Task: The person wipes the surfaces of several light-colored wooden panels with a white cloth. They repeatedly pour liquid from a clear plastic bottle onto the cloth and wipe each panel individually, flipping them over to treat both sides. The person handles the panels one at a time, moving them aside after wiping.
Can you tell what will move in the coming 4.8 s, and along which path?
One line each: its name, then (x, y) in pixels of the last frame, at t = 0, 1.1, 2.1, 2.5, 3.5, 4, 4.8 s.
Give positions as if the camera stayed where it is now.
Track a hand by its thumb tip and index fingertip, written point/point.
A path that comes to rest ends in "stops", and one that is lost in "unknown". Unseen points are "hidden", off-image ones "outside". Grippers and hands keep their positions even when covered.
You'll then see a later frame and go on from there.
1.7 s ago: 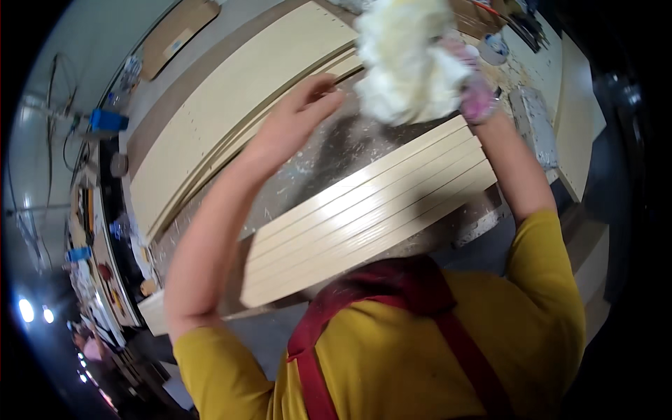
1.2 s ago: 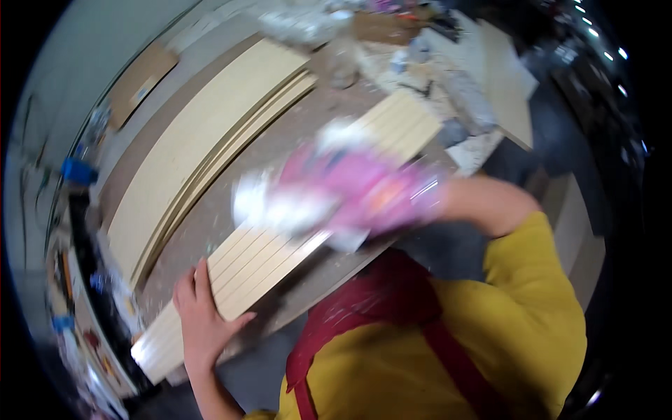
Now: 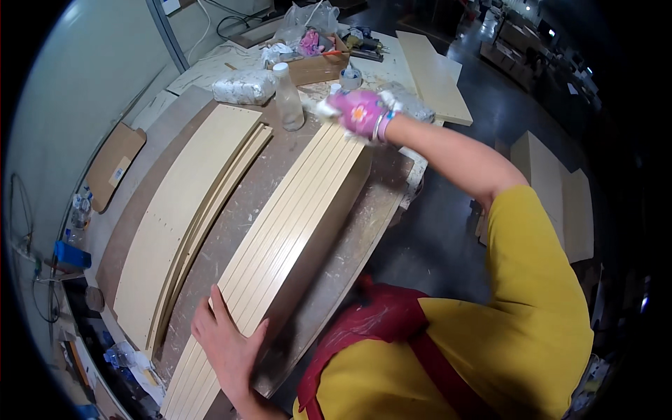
white cloth: (334, 107) (331, 139) (301, 192) (310, 173) (355, 114) (344, 114) (345, 111)
bundle of light wooden panels: hidden (271, 268) (283, 241) (287, 235) (292, 225) (284, 226) (289, 219)
right hand: (334, 123)/(329, 114) (325, 170)/(324, 161) (318, 188)/(306, 173) (325, 173)/(316, 158) (361, 128)/(353, 118) (346, 138)/(343, 131) (339, 115)/(348, 107)

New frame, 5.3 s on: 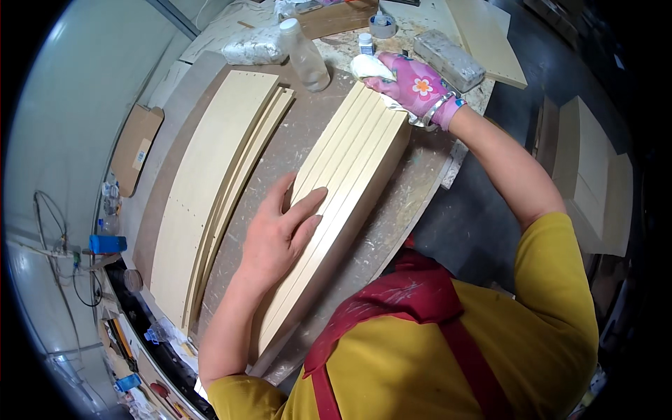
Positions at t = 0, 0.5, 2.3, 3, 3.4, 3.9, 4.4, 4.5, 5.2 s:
white cloth: (374, 73) (371, 72) (378, 75) (316, 199) (409, 56) (408, 76) (363, 98) (365, 68) (395, 101)
bundle of light wooden panels: (326, 199) (322, 202) (322, 218) (329, 178) (326, 199) (333, 187) (329, 176) (327, 188) (329, 199)
left hand: (317, 219)/(319, 195) (309, 218)/(317, 197) (328, 198)/(319, 164) (311, 295)/(279, 242) (310, 293)/(279, 244) (327, 277)/(283, 219) (338, 238)/(307, 181) (338, 242)/(304, 185) (340, 260)/(295, 198)
right hand: (366, 81)/(379, 66) (364, 80)/(379, 65) (370, 83)/(383, 68) (322, 230)/(301, 203) (405, 67)/(395, 55) (407, 70)/(397, 66) (381, 102)/(369, 107) (405, 68)/(391, 73) (407, 107)/(403, 97)

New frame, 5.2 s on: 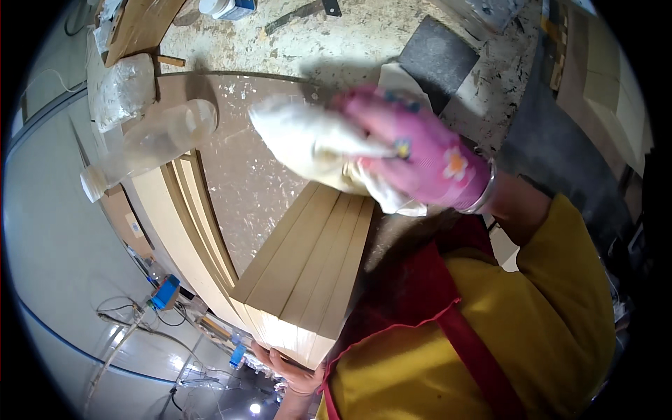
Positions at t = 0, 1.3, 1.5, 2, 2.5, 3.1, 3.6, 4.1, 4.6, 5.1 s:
white cloth: (326, 147) (378, 180) (381, 178) (377, 177) (372, 171) (310, 182) (358, 154) (354, 105) (327, 99) (314, 126)
clear plastic bottle: (155, 145) (155, 145) (155, 145) (155, 145) (155, 145) (155, 145) (155, 145) (155, 145) (145, 134) (165, 195)
bundle of light wooden panels: (299, 289) (296, 291) (296, 291) (311, 283) (313, 287) (311, 291) (311, 291) (299, 286) stops
left hand: (325, 359)/(267, 348) (295, 347)/(213, 293) (316, 346)/(292, 287) (312, 344)/(299, 295) (316, 314)/(281, 276) (305, 290)/(281, 270) (297, 268)/(279, 264) (183, 212)/(205, 200) (170, 120)/(144, 120) (168, 210)/(147, 158)
right hand: (355, 149)/(341, 113) (376, 156)/(367, 152) (379, 154)/(371, 154) (377, 157)/(368, 151) (374, 156)/(361, 139) (351, 213)/(332, 183) (360, 162)/(345, 128) (389, 53)/(341, 60) (326, 62)/(304, 70) (316, 81)/(280, 100)

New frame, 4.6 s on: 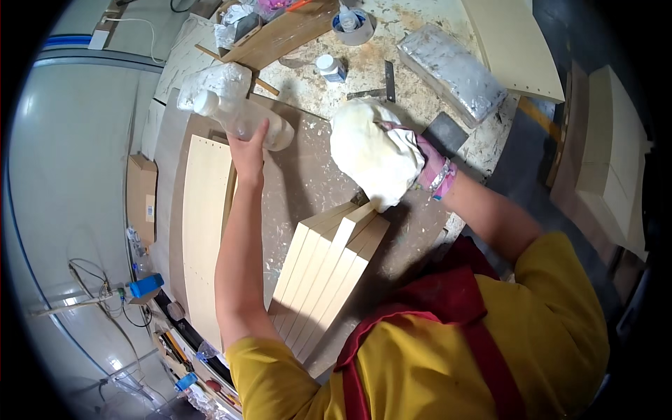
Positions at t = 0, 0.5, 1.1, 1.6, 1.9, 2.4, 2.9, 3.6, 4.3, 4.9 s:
white cloth: (374, 151) (368, 158) (365, 153) (403, 172) (401, 173) (320, 218) (369, 187) (376, 188) (380, 191) (382, 194)
clear plastic bottle: (246, 120) (269, 153) (286, 147) (244, 120) (253, 121) stops
bundle of light wooden panels: (320, 273) (320, 273) (320, 273) (320, 273) (320, 273) (321, 309) (329, 271) (332, 269) stops
left hand: (268, 122)/(241, 113) (249, 172)/(268, 127) (272, 168)/(277, 124) (259, 127)/(236, 118) (268, 207)/(253, 186) (339, 240)/(326, 229) (349, 233)/(324, 239) (354, 236)/(328, 236) (357, 235)/(333, 233) (355, 238)/(336, 236)
right hand: (380, 128)/(366, 129) (377, 133)/(353, 137) (385, 120)/(362, 125) (413, 157)/(398, 153) (408, 166)/(392, 150) (357, 238)/(339, 204) (368, 219)/(351, 198) (380, 224)/(368, 200) (382, 215)/(366, 204) (387, 211)/(382, 198)

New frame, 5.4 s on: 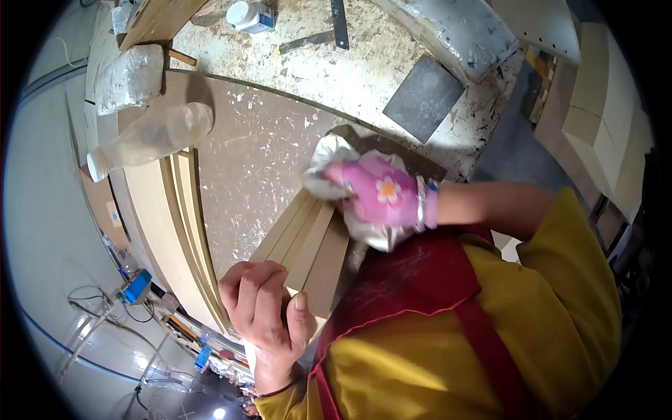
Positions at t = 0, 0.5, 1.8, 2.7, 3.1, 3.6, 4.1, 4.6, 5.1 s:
white cloth: (336, 178) (306, 213) (297, 213) (330, 177) (377, 168) (382, 176) (372, 182) (346, 194) (326, 219)
bundle of light wooden panels: (294, 275) (300, 282) (301, 290) (294, 269) (298, 269) (295, 271) (293, 268) (291, 268) (286, 269)
left hand: (306, 290)/(284, 276) (302, 289)/(281, 274) (300, 282)/(278, 270) (298, 286)/(277, 268) (352, 321)/(292, 275) (332, 312)/(308, 299) (326, 299)/(310, 291) stops
right hand: (340, 213)/(319, 191) (329, 254)/(301, 222) (328, 257)/(282, 230) (329, 185)/(310, 181) (383, 161)/(361, 144) (383, 174)/(376, 158) (368, 193)/(358, 175) (357, 208)/(326, 187) (352, 245)/(311, 219)

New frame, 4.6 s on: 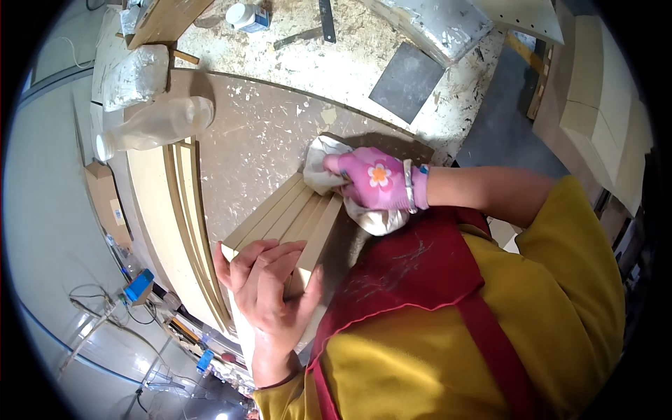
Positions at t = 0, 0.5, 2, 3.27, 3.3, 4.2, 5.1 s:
white cloth: (336, 176) (314, 195) (303, 146) (347, 100) (356, 103) (278, 240) (338, 172)
bundle of light wooden panels: (281, 247) (277, 248) (277, 269) (277, 269) (277, 269) (292, 304) (281, 247)
left hand: (318, 267)/(297, 258) (314, 268)/(297, 257) (177, 117)/(142, 115) (169, 119)/(137, 115) (165, 120)/(135, 117) (306, 279)/(277, 251) (309, 279)/(281, 250)
right hand: (348, 190)/(317, 170) (341, 222)/(300, 194) (307, 129)/(294, 124) (373, 87)/(354, 100) (391, 92)/(368, 104) (323, 256)/(288, 230) (352, 190)/(339, 179)

